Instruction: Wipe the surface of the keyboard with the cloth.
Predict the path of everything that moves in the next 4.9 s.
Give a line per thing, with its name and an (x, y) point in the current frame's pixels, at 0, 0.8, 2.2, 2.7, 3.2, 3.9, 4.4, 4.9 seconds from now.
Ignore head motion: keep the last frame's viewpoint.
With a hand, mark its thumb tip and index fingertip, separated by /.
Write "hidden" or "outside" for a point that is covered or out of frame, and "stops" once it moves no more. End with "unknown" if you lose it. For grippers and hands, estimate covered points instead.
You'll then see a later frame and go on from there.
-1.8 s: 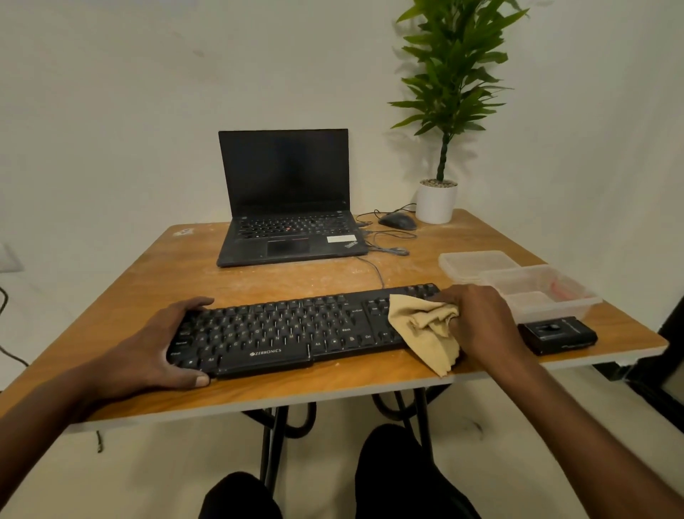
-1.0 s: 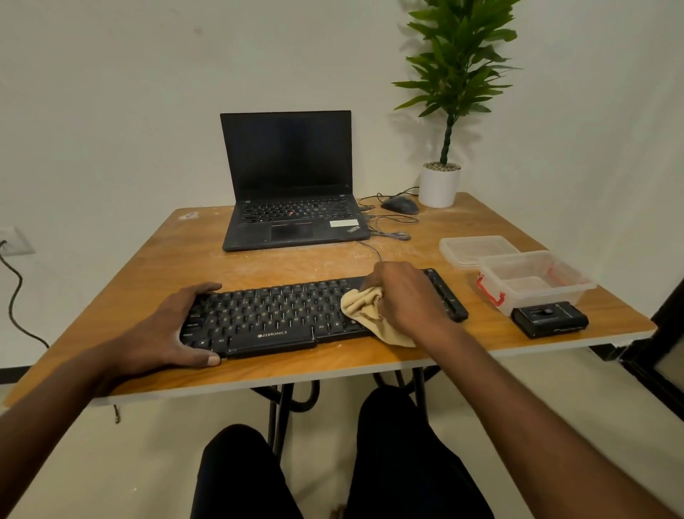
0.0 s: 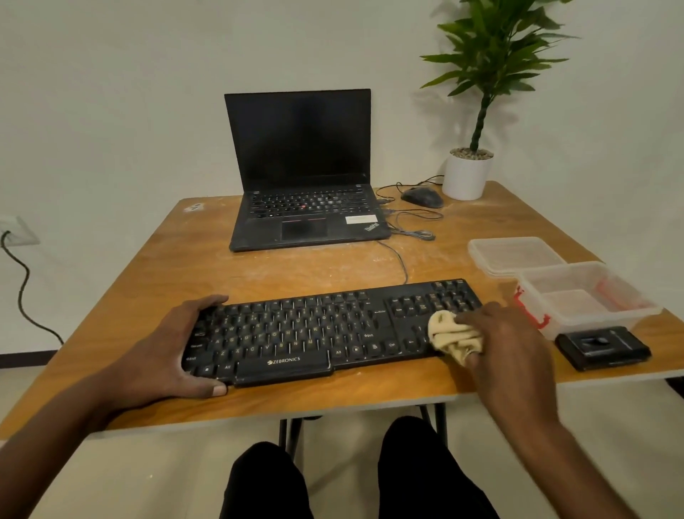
beige cleaning cloth: (453, 335) (449, 352) (378, 294) (349, 298) (317, 300) (216, 316) (191, 361) (218, 325)
left hand: (222, 399)/(225, 294) (221, 402)/(224, 292) (218, 405)/(223, 293) (224, 397)/(222, 288) (219, 399)/(214, 287) (203, 400)/(191, 280) (203, 396)/(190, 277) (201, 396)/(193, 283)
right hand: (472, 372)/(460, 327) (475, 388)/(451, 335) (402, 301)/(374, 275) (371, 290)/(336, 277) (336, 289)/(301, 280) (230, 302)/(205, 292) (200, 351)/(166, 346) (230, 309)/(203, 292)

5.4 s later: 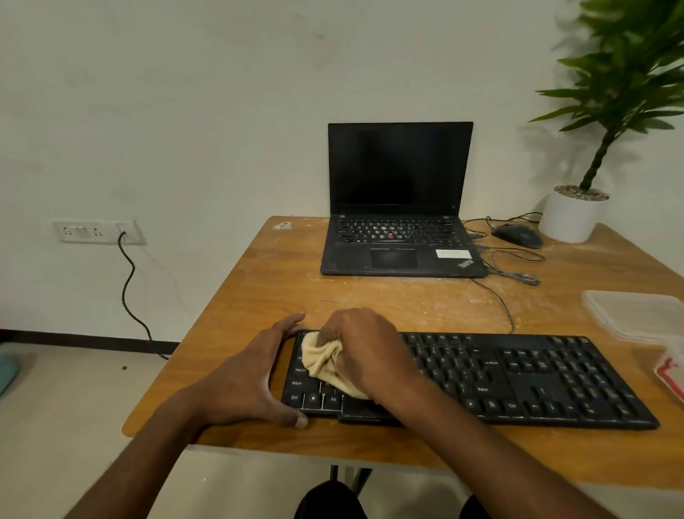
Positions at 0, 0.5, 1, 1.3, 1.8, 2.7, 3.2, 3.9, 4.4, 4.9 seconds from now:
beige cleaning cloth: (325, 362) (327, 385) (340, 395) (358, 358) (402, 372) (356, 355) (474, 350) (460, 371) (342, 396) (457, 389)
left hand: (307, 428)/(306, 310) (309, 427)/(307, 311) (310, 428)/(309, 313) (310, 427)/(310, 314) (322, 428)/(319, 311) (321, 433)/(324, 314) stops
right hand: (331, 348)/(311, 330) (335, 374)/(315, 353) (352, 391)/(328, 377) (365, 347)/(345, 337) (421, 359)/(393, 343) (362, 342)/(340, 326) (506, 348)/(469, 327) (493, 366)/(457, 349) (350, 379)/(324, 349) (485, 396)/(449, 361)

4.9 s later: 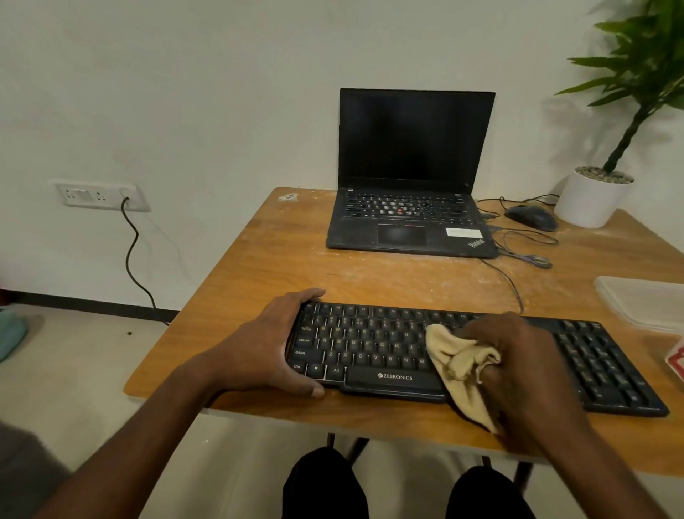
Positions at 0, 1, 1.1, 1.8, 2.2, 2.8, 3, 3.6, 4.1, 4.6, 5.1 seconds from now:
beige cleaning cloth: (462, 367) (331, 393) (332, 394) (348, 412) (483, 431) (604, 417) (534, 390) (598, 386) (576, 357) (537, 342) (529, 334)
right hand: (490, 375)/(455, 338) (337, 393)/(318, 360) (343, 396)/(319, 361) (342, 421)/(332, 379) (525, 448)/(471, 404) (658, 435)/(601, 381) (563, 405)/(527, 358) (643, 395)/(609, 362) (610, 362)/(587, 327) (553, 335)/(526, 315) (538, 324)/(518, 307)

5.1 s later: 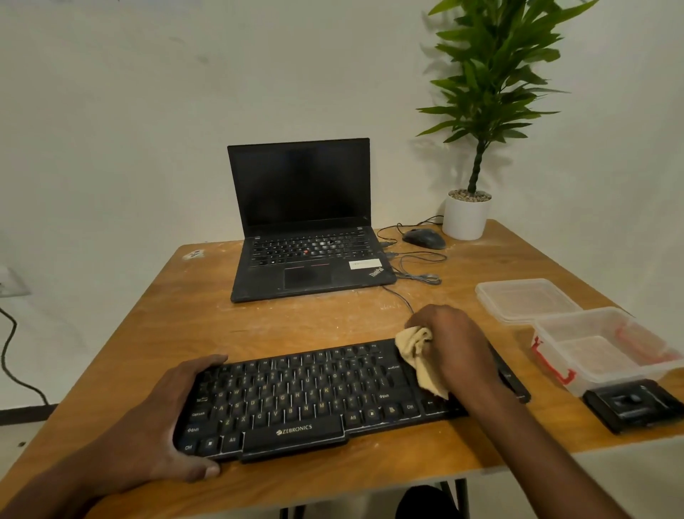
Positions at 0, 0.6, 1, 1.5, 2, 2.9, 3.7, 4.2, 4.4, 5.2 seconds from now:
beige cleaning cloth: (419, 354) (466, 357) (478, 377) (465, 362) (475, 388) (439, 435) (334, 450) (372, 365) (363, 357) (485, 390)
left hand: (214, 491)/(218, 350) (215, 489)/(218, 351) (211, 493)/(222, 359) (214, 483)/(220, 357) (212, 493)/(220, 353) (215, 481)/(219, 358) (215, 487)/(221, 351) (218, 483)/(221, 352) (217, 480)/(221, 350) (483, 339)/(482, 338)
right hand: (424, 342)/(406, 330) (494, 351)/(472, 334) (505, 373)/(482, 353) (487, 356)/(465, 338) (497, 382)/(478, 355) (460, 462)/(435, 406) (345, 429)/(324, 402) (388, 352)/(361, 332) (378, 345)/(371, 323) (481, 377)/(486, 329)

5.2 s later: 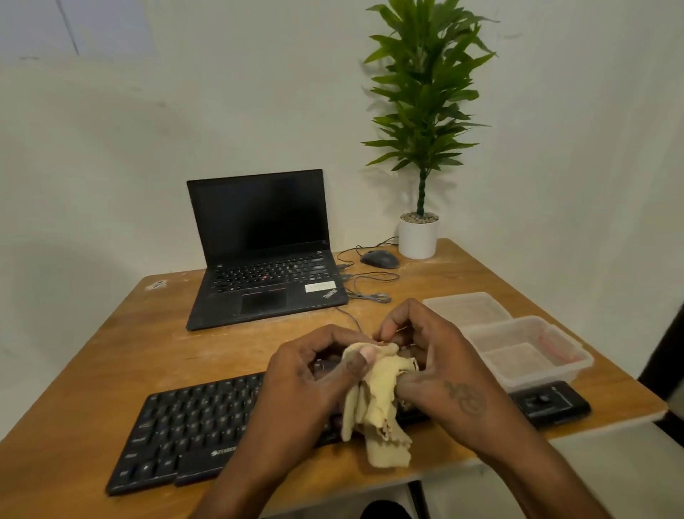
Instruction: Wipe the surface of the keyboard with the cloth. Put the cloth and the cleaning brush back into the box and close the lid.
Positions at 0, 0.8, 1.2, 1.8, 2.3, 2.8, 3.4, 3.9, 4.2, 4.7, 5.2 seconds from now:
beige cleaning cloth: (378, 398) (519, 379) (554, 331) (543, 363) (574, 357) (556, 352) (519, 351) stops
black rectangular cleaning brush: (549, 405) (549, 405) (549, 405) (549, 405) (549, 405) (549, 405) (550, 404) (561, 414) (560, 355) (513, 355) (530, 356)
left hand: (372, 352)/(377, 351) (455, 292)/(463, 306) (474, 294)/(482, 287) (488, 350)/(510, 346) (552, 364)/(546, 342) (531, 350)/(522, 348) (540, 398)/(538, 387) (539, 410)/(534, 386) (556, 371)/(538, 335) (492, 317)/(495, 313) (445, 314)/(431, 305)
right hand: (379, 387)/(379, 343) (519, 356)/(503, 326) (551, 315)/(547, 300) (536, 344)/(531, 337) (589, 372)/(580, 341) (576, 359)/(559, 345) (545, 418)/(590, 388) (527, 430)/(585, 400) (540, 379)/(576, 341) (488, 354)/(519, 341) (505, 287)/(514, 285)

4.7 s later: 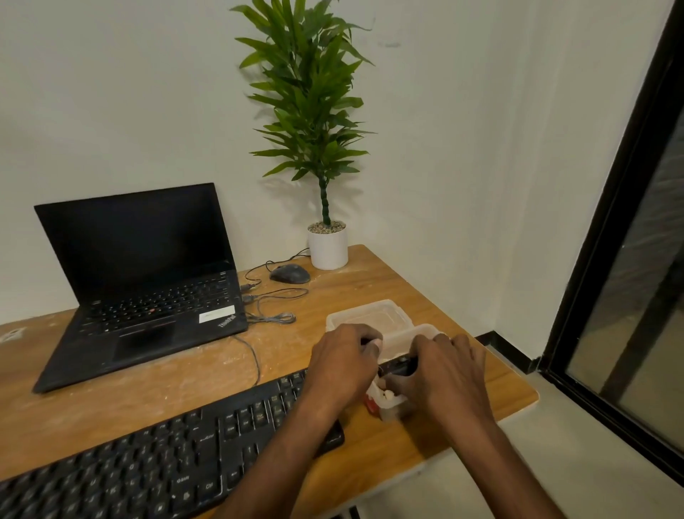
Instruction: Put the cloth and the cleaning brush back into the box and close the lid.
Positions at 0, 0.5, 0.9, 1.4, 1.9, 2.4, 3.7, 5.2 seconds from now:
black rectangular cleaning brush: (399, 369) (412, 369) (412, 369) (412, 369) (412, 369) (412, 369) (412, 369) (370, 306)
clear plastic lid: (370, 318) (370, 318) (367, 319) (376, 308) (392, 291) (412, 362) (410, 364) (358, 297)
clear plastic box with red latches: (406, 369) (406, 369) (406, 369) (406, 369) (406, 369) (406, 369) (412, 383) (353, 307)
left hand: (375, 333)/(381, 327) (342, 331)/(330, 322) (335, 338)/(332, 339) (343, 316)/(343, 311) (341, 300)/(338, 287) (360, 359)/(351, 347) (361, 365)/(361, 375) (351, 310)/(344, 313)
right hand: (376, 371)/(408, 351) (394, 296)/(406, 292) (393, 308)/(397, 306) (396, 297)/(405, 300) (438, 280)/(430, 276) (451, 326)/(449, 327) (448, 347)/(445, 334) (405, 287)/(409, 287)

